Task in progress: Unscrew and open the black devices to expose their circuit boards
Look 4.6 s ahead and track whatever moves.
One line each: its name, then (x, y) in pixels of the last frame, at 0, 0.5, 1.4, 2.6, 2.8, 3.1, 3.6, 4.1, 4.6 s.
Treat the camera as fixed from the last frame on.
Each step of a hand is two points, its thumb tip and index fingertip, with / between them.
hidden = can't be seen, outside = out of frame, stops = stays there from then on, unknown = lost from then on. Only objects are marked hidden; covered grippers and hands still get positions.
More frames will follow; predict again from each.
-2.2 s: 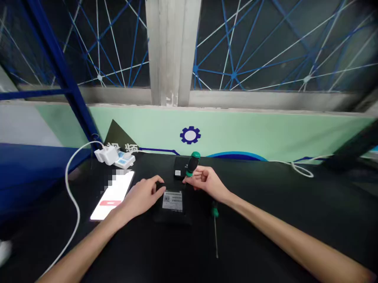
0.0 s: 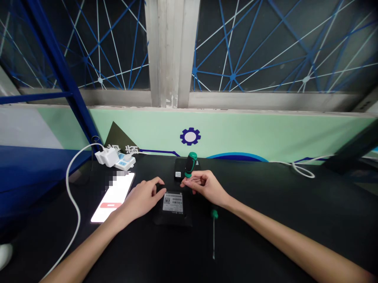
green and black screwdriver: (190, 167) (191, 169) (192, 170) (205, 171) (203, 178) (199, 180) (197, 182) (202, 178) (209, 177)
black device with large grey label: (173, 206) (173, 206) (173, 206) (173, 206) (174, 206) (173, 206) (173, 206) (170, 218) (170, 212)
left hand: (165, 189)/(164, 188) (166, 189)/(164, 188) (165, 189)/(164, 188) (165, 189)/(163, 188) (166, 189)/(164, 188) (166, 189)/(167, 184) (166, 189)/(168, 187) (167, 194)/(151, 200) (163, 189)/(150, 205)
right hand: (184, 182)/(184, 186) (182, 188)/(190, 186) (182, 186)/(186, 184) (188, 175)/(189, 177) (189, 177)/(186, 182) (192, 173)/(184, 180) (189, 178)/(185, 184) (194, 172)/(191, 179) (199, 171)/(198, 182)

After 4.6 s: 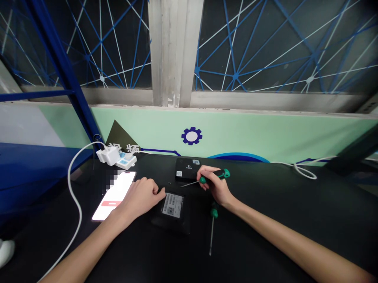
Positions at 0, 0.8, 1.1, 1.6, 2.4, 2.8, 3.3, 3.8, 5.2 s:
green and black screwdriver: (210, 177) (213, 177) (205, 171) (198, 169) (197, 168) (197, 168) (194, 169) stops
left hand: (164, 188)/(151, 204) (164, 183)/(161, 188) (161, 184)/(161, 186) (162, 183)/(154, 198) (159, 183)/(155, 190) (167, 177)/(149, 192) (159, 184)/(151, 197) (158, 184)/(153, 201) (160, 185)/(151, 201)
right hand: (201, 170)/(200, 182) (203, 168)/(204, 180) (194, 171)/(199, 174) (190, 176)/(189, 175) (187, 179)/(185, 175) (187, 181)/(186, 176) (185, 184)/(193, 185) (186, 180)/(184, 184) (185, 181)/(187, 185)

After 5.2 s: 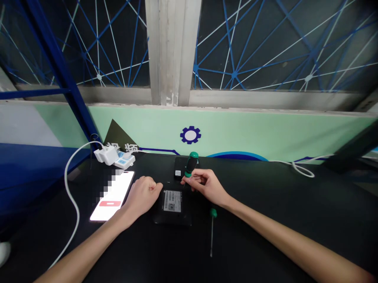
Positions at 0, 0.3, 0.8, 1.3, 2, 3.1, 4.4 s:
left hand: (158, 184)/(149, 201) (157, 184)/(147, 194) (156, 184)/(147, 193) (158, 184)/(147, 192) (157, 184)/(148, 194) (157, 186)/(148, 196) (157, 184)/(147, 193)

